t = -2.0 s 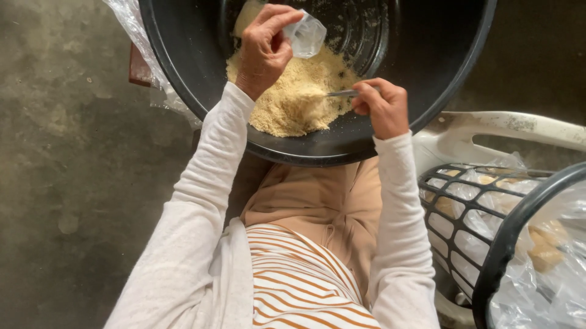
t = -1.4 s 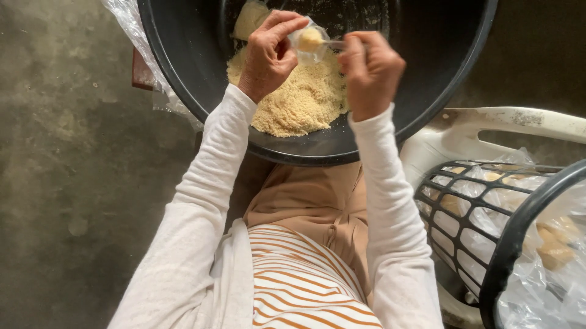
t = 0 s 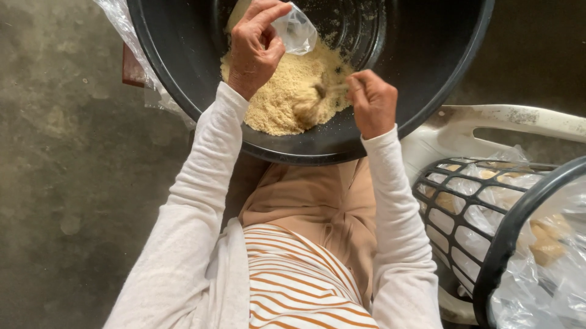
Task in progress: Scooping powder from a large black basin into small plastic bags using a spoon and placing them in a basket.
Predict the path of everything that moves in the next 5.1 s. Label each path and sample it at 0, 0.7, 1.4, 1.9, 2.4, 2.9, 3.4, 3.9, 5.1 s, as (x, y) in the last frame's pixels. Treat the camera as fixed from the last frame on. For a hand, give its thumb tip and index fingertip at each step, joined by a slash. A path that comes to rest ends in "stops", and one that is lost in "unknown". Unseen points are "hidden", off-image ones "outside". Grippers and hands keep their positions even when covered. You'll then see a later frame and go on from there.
metal spoon: (333, 89) (335, 91) (327, 37) (352, 66) (368, 70) (347, 81) (339, 81) (327, 53) (334, 63)
small clear plastic bag: (291, 30) (292, 31) (293, 32) (264, 0) (258, 6) (251, 12) (257, 14) (255, 14) (256, 9)
left hand: (274, 36)/(290, 4) (275, 38)/(293, 8) (280, 43)/(297, 12) outside/(251, 9) unknown
right hand: (351, 78)/(346, 84) (359, 79)/(354, 82) (347, 32)/(340, 35) (388, 76)/(382, 72) (385, 65)/(381, 68) (368, 67)/(361, 73) (361, 73)/(354, 74) (345, 54)/(340, 52) (347, 53)/(342, 61)

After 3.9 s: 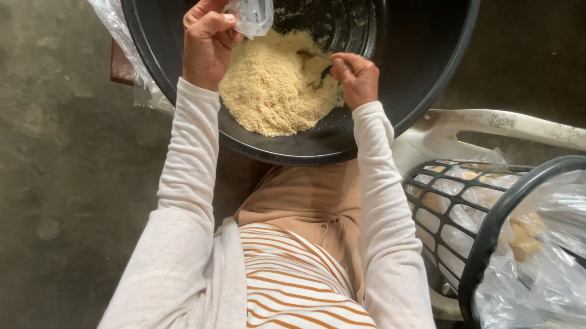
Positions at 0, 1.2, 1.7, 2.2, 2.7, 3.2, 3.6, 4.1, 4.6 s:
metal spoon: (320, 58) (327, 67) (313, 60) (310, 86) (319, 79) (356, 59) (293, 46) (306, 71) (315, 86)
small clear plastic bag: (252, 16) (253, 12) (250, 14) (255, 14) (276, 29) (251, 26) (273, 26) (276, 28) (280, 31)
left hand: (235, 19)/outside (237, 24)/outside (232, 25)/outside (238, 24)/outside (260, 40)/(273, 11) (283, 52)/(300, 24) (263, 40)/(268, 1) (267, 37)/(269, 0) (269, 38)/(274, 3)
right hand: (338, 58)/(333, 57) (340, 58)/(336, 65) (338, 56)/(332, 58) (328, 68)/(322, 75) (348, 64)/(340, 69) (393, 50)/(384, 54) (307, 53)/(306, 44) (345, 87)/(339, 98) (329, 78)/(325, 86)

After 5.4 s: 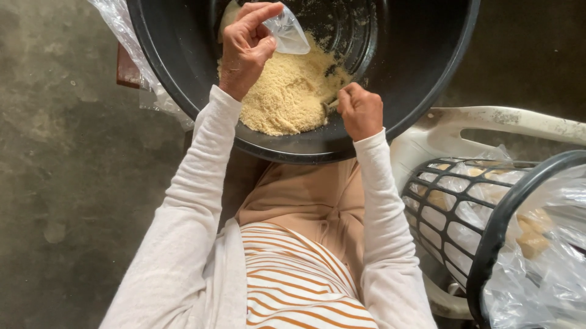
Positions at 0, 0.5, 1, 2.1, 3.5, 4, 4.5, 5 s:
metal spoon: (333, 104) (339, 87) (328, 83) hidden (286, 47) (330, 86) (335, 87) (322, 73)
small clear plastic bag: (284, 32) (286, 32) (285, 33) (296, 39) (276, 30) (262, 31) (248, 31) (235, 32)
left hand: (272, 38)/(281, 6) (273, 39)/(282, 7) (273, 41)/(281, 8) (279, 47)/(292, 18) (267, 42)/(275, 8) unknown
right hand: (345, 88)/(341, 99) (353, 79)/(349, 84) (343, 73)/(339, 79) (324, 94)/(325, 99) (298, 54)/(298, 44) (351, 85)/(344, 85) (358, 85)/(350, 86) (346, 70)/(339, 71)

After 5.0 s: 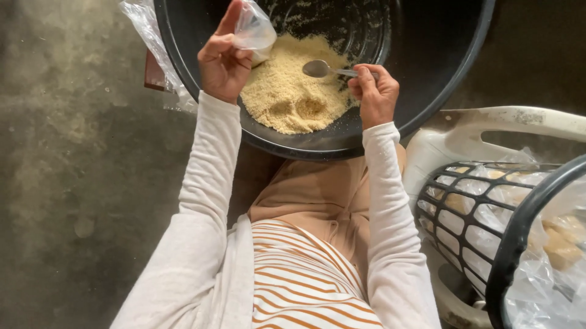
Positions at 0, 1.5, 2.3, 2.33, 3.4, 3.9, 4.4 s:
metal spoon: (337, 71) (367, 73) (346, 59) (341, 70) (358, 77) (288, 44) (317, 95)
small clear plastic bag: (255, 33) (291, 44) (274, 25) (271, 23) (290, 48) (285, 36) (243, 21)
left hand: (234, 43)/(233, 3) (274, 46)/(290, 10) (255, 28)/outside (253, 25)/outside (274, 53)/(293, 17) (275, 46)/(289, 6) outside/(211, 7)
right hand: (360, 68)/(354, 69) (408, 67)/(398, 68) (371, 73)/(366, 68) (366, 78)/(361, 75) (399, 69)/(389, 72) (306, 52)/(300, 45) (330, 101)/(329, 102)

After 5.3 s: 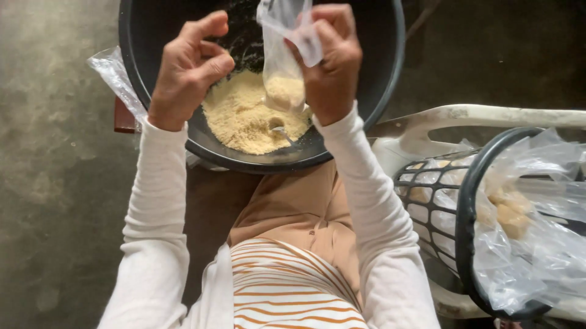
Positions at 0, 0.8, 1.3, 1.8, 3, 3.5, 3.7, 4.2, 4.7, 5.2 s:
small clear plastic bag: (285, 59) (280, 64) (236, 80) (209, 90) (238, 103) (290, 150) (324, 163) (393, 199) (456, 226) (494, 223)
left hand: (233, 59)/(226, 15) (282, 83)/(282, 94) (209, 60)/(220, 62) (170, 74)/(184, 74) (211, 92)/(232, 89) (287, 169)/(291, 179) (323, 200)/(324, 206) (412, 235)/(410, 239) (540, 271)/(522, 282) outside
right hand: (279, 41)/(293, 47) (281, 59)/(284, 51) (274, 130)/(291, 101) (275, 131)/(302, 95) (297, 128)/(301, 120) (273, 177)/(280, 132) (362, 187)/(331, 148) (436, 215)/(411, 196) (439, 261)/(484, 238) (554, 270)/(576, 265)

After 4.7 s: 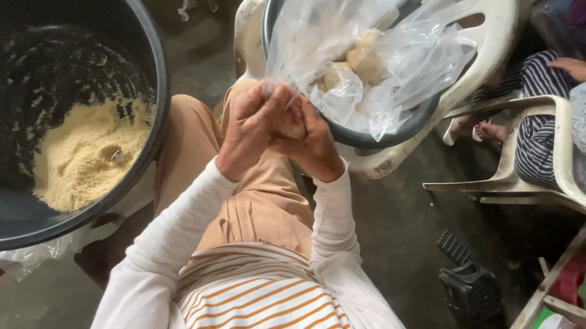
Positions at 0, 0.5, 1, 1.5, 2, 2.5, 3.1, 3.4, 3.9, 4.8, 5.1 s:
small clear plastic bag: (287, 105) (295, 77) (303, 60) (307, 64) (330, 65) (333, 67) (338, 58) (339, 42) (337, 43) hidden hidden
bunch of filled plastic bags: (371, 66) (371, 66) (371, 66) (371, 66) (386, 64) (391, 66) (400, 69) (401, 68) (398, 63) (161, 229) (161, 229)
left hand: (289, 88)/(293, 109) (303, 40)/(313, 53) (322, 4)/(330, 21) (333, 7)/(341, 23) (367, 11)/(370, 28) (369, 15)/(371, 31) (343, 74)/(348, 75) (320, 73)/(333, 33) (338, 119)/(320, 106) outside (11, 269)/outside
right hand: (258, 148)/(274, 99) (357, 72)/(374, 53) (319, 110)/(331, 126) (359, 102)/(338, 71) (358, 65)/(360, 70) (351, 84)/(350, 77) (354, 69)/(370, 83) (353, 70)/(366, 83) (365, 65)/(373, 74) unknown

